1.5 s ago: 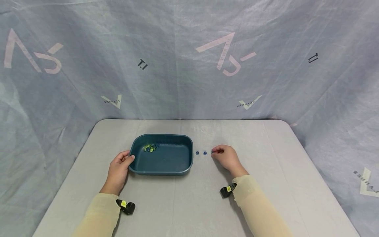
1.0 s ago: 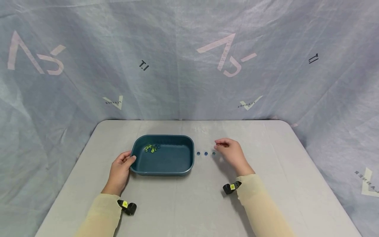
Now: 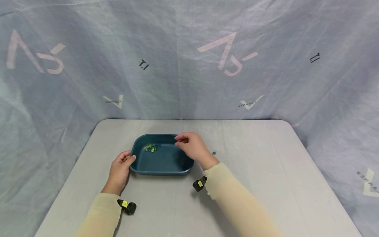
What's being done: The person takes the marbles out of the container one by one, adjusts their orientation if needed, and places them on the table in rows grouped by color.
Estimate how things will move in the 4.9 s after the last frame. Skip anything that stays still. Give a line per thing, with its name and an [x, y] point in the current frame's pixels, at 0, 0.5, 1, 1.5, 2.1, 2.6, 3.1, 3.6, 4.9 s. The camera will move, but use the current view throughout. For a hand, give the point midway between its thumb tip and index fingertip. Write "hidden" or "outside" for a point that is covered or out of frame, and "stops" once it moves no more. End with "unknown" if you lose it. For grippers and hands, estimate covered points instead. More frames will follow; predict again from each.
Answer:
blue glass marble: hidden hidden hidden hidden hidden hidden [159, 150] [160, 147] [208, 144]
right hand: [175, 142] [163, 139] [158, 142] [159, 145] [159, 147] [159, 150] [160, 152] [161, 149] [209, 144]

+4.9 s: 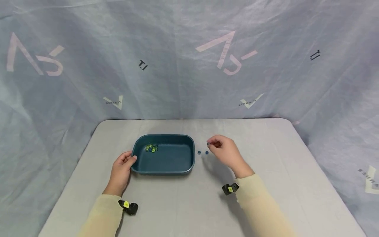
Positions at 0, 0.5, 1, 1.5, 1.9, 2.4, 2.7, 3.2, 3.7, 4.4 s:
blue glass marble: [208, 144] [231, 147] [230, 149] [225, 149] [223, 151] stops
right hand: [209, 144] [232, 149] [231, 150] [227, 151] [224, 152] stops

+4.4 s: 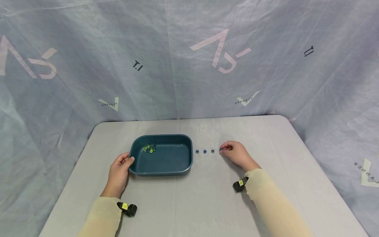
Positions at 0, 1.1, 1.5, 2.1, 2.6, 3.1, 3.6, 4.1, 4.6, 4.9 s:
right hand: [222, 151] [206, 140] [189, 137] [168, 140] [160, 144] [154, 145] [150, 141] [152, 143] [154, 144] [154, 146]

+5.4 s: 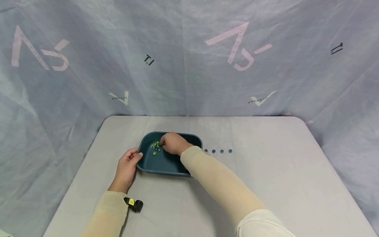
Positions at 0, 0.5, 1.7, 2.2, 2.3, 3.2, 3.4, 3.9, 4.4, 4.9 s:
blue glass marble: hidden hidden [174, 138] [189, 137] [194, 138] [237, 143] [241, 146] [241, 150] [239, 152] [238, 152]
right hand: [162, 145] [167, 145] [173, 140] [188, 138] [193, 138] [237, 144] [241, 147] [242, 151] stops

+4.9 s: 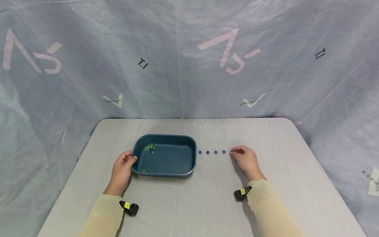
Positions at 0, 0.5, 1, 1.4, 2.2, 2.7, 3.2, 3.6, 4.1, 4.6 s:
right hand: [233, 152] [232, 153] [232, 152] [232, 152] [236, 147] [216, 136] [186, 138] [167, 141] [151, 142] [149, 146]

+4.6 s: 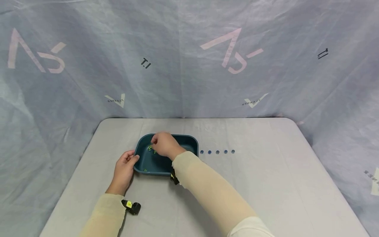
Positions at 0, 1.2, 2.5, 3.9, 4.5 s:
blue glass marble: hidden hidden hidden [165, 145] [206, 138]
right hand: [151, 145] [152, 149] [153, 150] [166, 146] [206, 139]

